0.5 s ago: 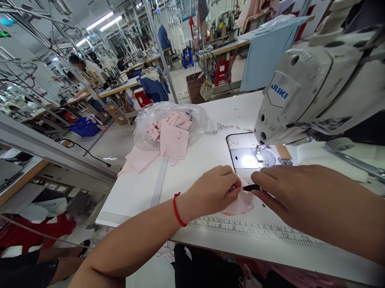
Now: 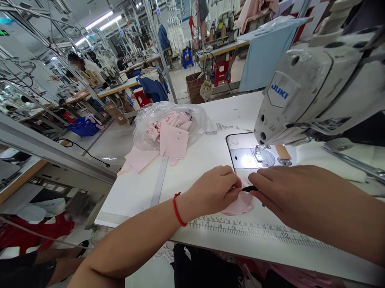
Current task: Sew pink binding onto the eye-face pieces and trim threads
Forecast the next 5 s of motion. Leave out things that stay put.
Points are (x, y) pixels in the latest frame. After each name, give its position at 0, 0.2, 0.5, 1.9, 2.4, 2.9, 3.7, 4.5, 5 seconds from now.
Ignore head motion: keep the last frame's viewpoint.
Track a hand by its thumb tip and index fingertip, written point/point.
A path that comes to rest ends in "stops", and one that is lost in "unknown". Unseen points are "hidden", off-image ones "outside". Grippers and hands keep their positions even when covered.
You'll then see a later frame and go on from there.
small rounded pink fabric piece: (241, 203) (242, 203) (244, 197) (241, 191) (245, 189) (244, 194) (244, 193) (249, 196) (247, 197)
red and black thread snips: (253, 189) (258, 187) hidden (281, 179) (302, 182) (298, 180) (297, 185) (299, 193) (288, 191)
left hand: (240, 187)/(236, 192) (238, 186)/(236, 191) (240, 182)/(240, 185) (245, 176)/(241, 175) (242, 175)/(241, 176) (250, 181)/(245, 181) (236, 176)/(236, 177) (247, 176)/(241, 180) (243, 181)/(244, 182)
right hand: (261, 188)/(266, 197) (265, 186)/(270, 189) unknown

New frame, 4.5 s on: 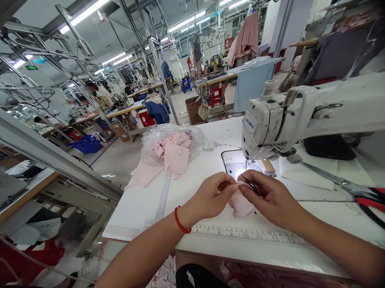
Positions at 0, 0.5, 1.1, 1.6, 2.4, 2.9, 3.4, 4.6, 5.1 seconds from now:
small rounded pink fabric piece: (241, 202) (239, 203) (240, 204) (239, 207) (234, 197) (241, 200) (237, 193) (236, 197) (236, 199)
red and black thread snips: (256, 188) (254, 187) (255, 182) (251, 196) (256, 192) (257, 189) (259, 186) (248, 198) (249, 197)
left hand: (238, 186)/(234, 189) (235, 190)/(236, 191) (248, 186)/(235, 189) (249, 191)/(235, 192) (244, 199)/(239, 192) (251, 206)/(246, 190) (236, 191)/(238, 188) (231, 193)/(233, 192) (235, 196)/(233, 192)
right hand: (234, 185)/(242, 190) (235, 186)/(242, 190) (237, 185)/(239, 189) (247, 186)/(233, 187) (245, 191)/(246, 191) unknown

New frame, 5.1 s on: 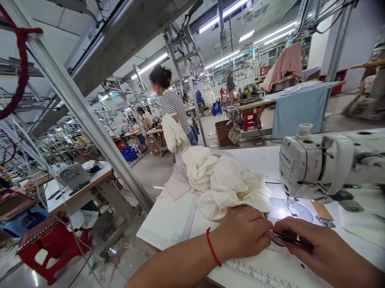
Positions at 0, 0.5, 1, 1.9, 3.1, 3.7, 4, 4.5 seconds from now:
small rounded pink fabric piece: (273, 239) (274, 235) (278, 226) (272, 238) (276, 242) (279, 246) (278, 244) (278, 243)
red and black thread snips: (291, 241) (290, 237) (303, 221) (282, 241) (294, 242) (293, 243) (294, 249) (312, 232)
left hand: (272, 235)/(269, 231) (268, 227)/(271, 224) (268, 220)/(274, 222) (266, 222)/(271, 226) (267, 223)/(270, 227) (269, 228)/(277, 231) (268, 226)/(271, 229) (270, 229)/(274, 232)
right hand: (281, 235)/(275, 235) (275, 232)/(278, 235) (277, 212)/(276, 224) (284, 235)/(275, 236) (288, 234)/(276, 229) (286, 235)/(279, 233) (283, 237)/(280, 238) (281, 227)/(288, 237)

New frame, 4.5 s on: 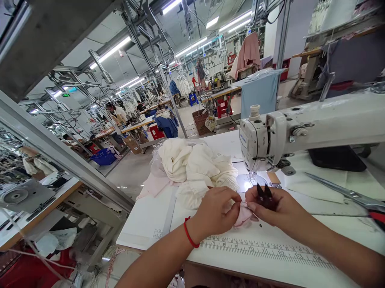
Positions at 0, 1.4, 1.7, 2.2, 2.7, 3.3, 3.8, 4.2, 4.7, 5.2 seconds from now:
small rounded pink fabric piece: (242, 214) (242, 217) (245, 220) (240, 226) (244, 214) (241, 212) (242, 219) (245, 218) (239, 224) (238, 223)
red and black thread snips: (266, 199) (260, 207) (260, 199) (252, 216) (263, 203) (269, 205) (269, 225) (268, 214) (263, 201) (262, 199)
left hand: (236, 204)/(240, 206) (234, 197)/(238, 201) (232, 199)/(234, 200) (234, 201)/(235, 201) (238, 205)/(239, 202) (234, 202)/(240, 197) (235, 203)/(239, 207) (238, 202)/(243, 205) (237, 202)/(236, 204) (238, 202)/(236, 204)
right hand: (243, 201)/(250, 207) (241, 201)/(243, 208) (241, 197)/(244, 206) (254, 208)/(236, 204) (244, 198)/(248, 205) (244, 203)/(250, 208) (264, 212)/(247, 207) (243, 203)/(242, 207) (241, 201)/(242, 207) (241, 199)/(242, 206)

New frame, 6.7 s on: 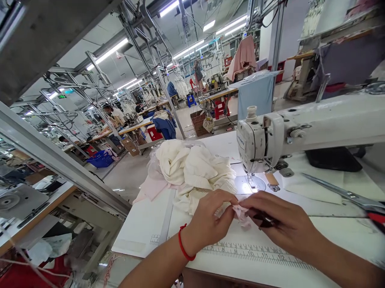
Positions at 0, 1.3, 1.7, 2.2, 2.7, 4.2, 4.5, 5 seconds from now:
red and black thread snips: (265, 219) (261, 197) (258, 199) (266, 206) (260, 221) (260, 205) (263, 211) (261, 208)
left hand: (231, 206)/(240, 206) (234, 202)/(234, 202) (238, 205)/(236, 202) (237, 204)/(239, 204) (238, 208)/(241, 209) (233, 214)/(243, 215) (238, 212)/(239, 214) (235, 211)/(236, 217)
right hand: (252, 210)/(240, 204) (244, 197)/(243, 200) (239, 207)/(245, 210) (244, 203)/(245, 207) (255, 210)/(239, 208) (234, 211)/(244, 215) stops

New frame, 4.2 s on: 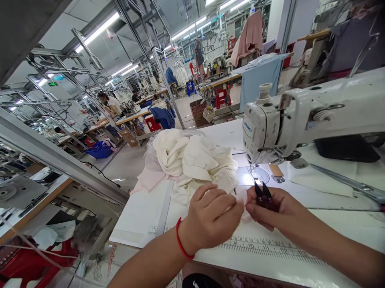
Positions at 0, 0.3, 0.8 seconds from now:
small rounded pink fabric piece: (243, 204) (243, 203) (242, 212)
left hand: (235, 207)/(246, 209) (240, 206)/(241, 207) (236, 204)/(238, 211)

